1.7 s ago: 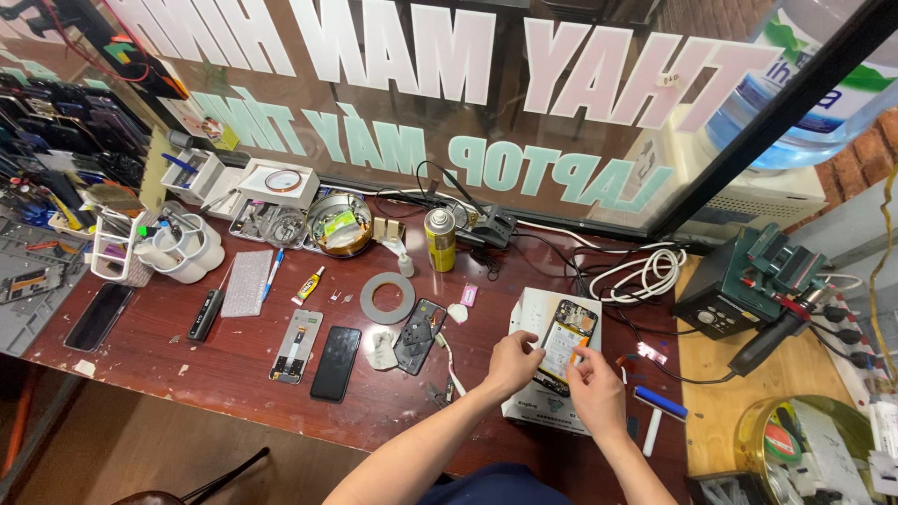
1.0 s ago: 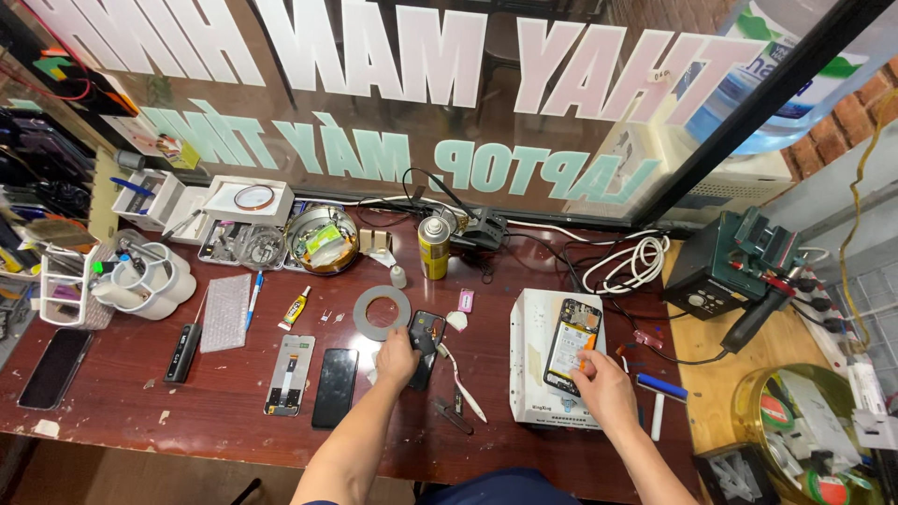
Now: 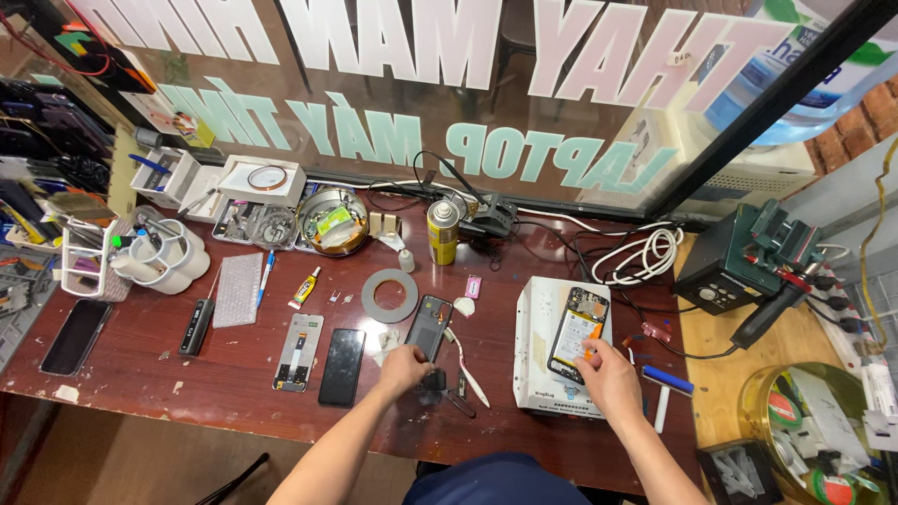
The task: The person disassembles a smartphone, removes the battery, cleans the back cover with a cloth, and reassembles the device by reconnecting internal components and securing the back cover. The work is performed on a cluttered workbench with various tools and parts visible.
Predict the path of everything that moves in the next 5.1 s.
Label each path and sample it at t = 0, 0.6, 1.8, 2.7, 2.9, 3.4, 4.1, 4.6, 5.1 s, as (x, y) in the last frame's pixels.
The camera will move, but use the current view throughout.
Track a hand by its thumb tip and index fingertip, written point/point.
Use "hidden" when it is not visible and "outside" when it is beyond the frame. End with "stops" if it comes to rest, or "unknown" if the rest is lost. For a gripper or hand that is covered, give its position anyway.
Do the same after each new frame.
opened smartphone with exposed battery: (578, 334) (578, 336) (592, 345) (581, 335) stops
left hand: (429, 365)/(423, 360) (436, 314)/(435, 313) (565, 313)/(570, 310) (561, 301)/(558, 295) (563, 304)/(559, 297) (570, 303)/(564, 301) stops
right hand: (579, 362)/(586, 345) (578, 365)/(586, 348) (592, 317)/(591, 311) (594, 306)/(591, 300) (590, 307)/(587, 301) (591, 308)/(590, 303) stops

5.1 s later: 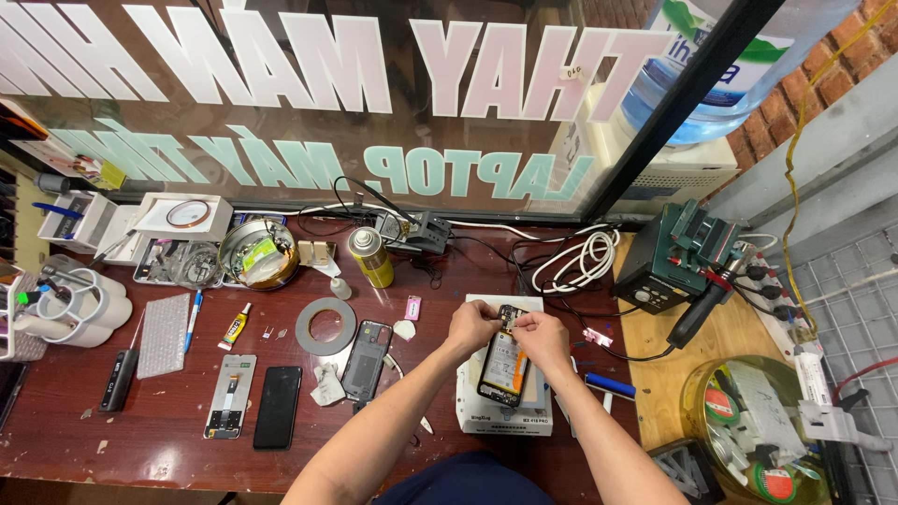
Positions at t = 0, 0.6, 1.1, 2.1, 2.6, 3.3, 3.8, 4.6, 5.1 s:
left hand: (499, 324)/(492, 320) (499, 324)/(493, 321) (499, 325)/(494, 321) (502, 324)/(494, 320) (500, 324)/(493, 318) (501, 324)/(491, 318) (501, 325)/(493, 320) (493, 319)/(484, 314) (344, 398)/(338, 395)
right hand: (516, 330)/(518, 325) (515, 329)/(516, 325) (514, 329)/(515, 324) (515, 330)/(516, 324) (514, 331)/(516, 324) (513, 327)/(516, 321) (532, 331)/(531, 323) (525, 346)/(514, 326) (518, 343)/(508, 318)

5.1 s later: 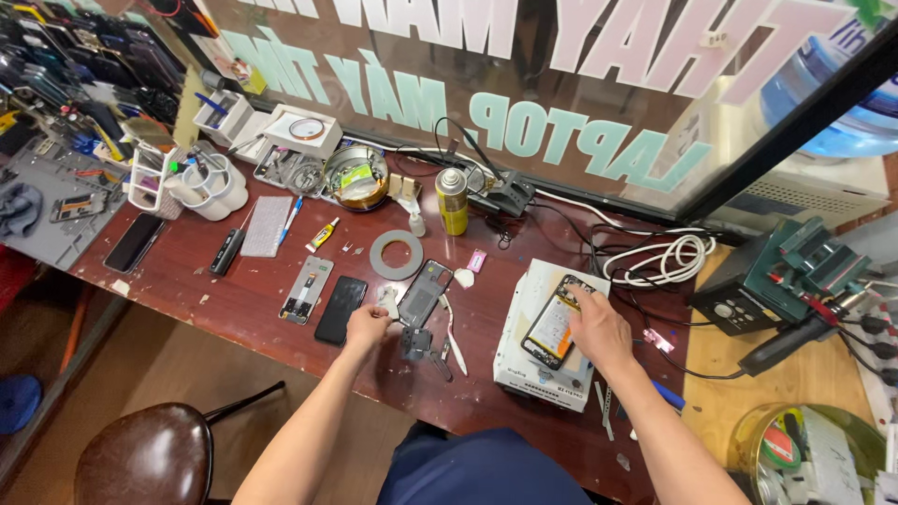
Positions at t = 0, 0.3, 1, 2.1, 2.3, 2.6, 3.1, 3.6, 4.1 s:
black plastic motherboard cover: (417, 342) (419, 344) (438, 342) (575, 298) (575, 293) (586, 296) (572, 298) stops
left hand: (394, 322)/(389, 318) (409, 355)/(407, 329) (435, 331)/(441, 327) (547, 300)/(548, 290) (547, 298)/(547, 288) (545, 300)/(546, 288) (548, 301)/(549, 289) (544, 293)/(547, 285) (553, 291)/(554, 285)
right hand: (572, 314)/(568, 288) (539, 319)/(543, 287) (451, 348)/(457, 324) (596, 295)/(596, 287) (598, 290)/(596, 286) (604, 294)/(600, 289) (593, 297)/(589, 292) (599, 301)/(594, 294) (592, 301)/(586, 294)

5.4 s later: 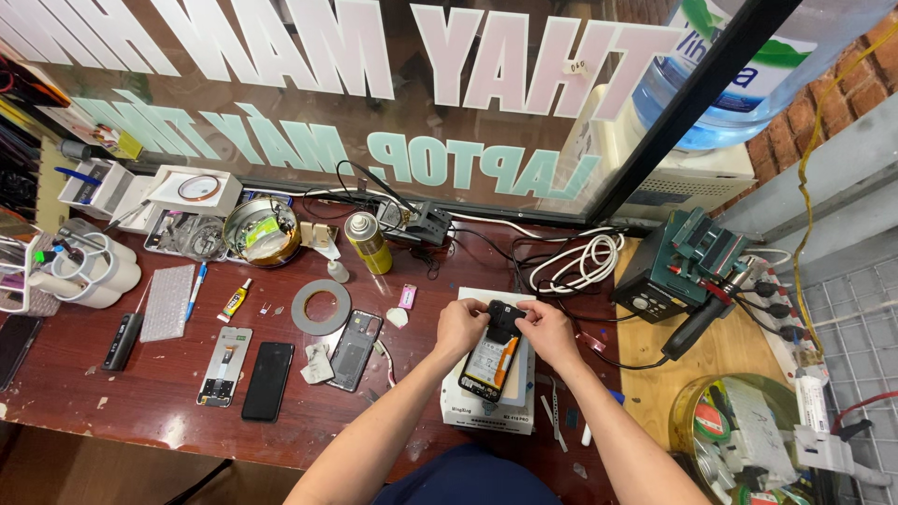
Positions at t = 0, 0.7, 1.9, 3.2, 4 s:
black plastic motherboard cover: (502, 321) (502, 321) (523, 320) (509, 316) (506, 321)
right hand: (519, 322)/(520, 306) (518, 325)/(519, 309) (543, 315)/(541, 312) (529, 310)/(526, 309) (527, 316)/(524, 313)

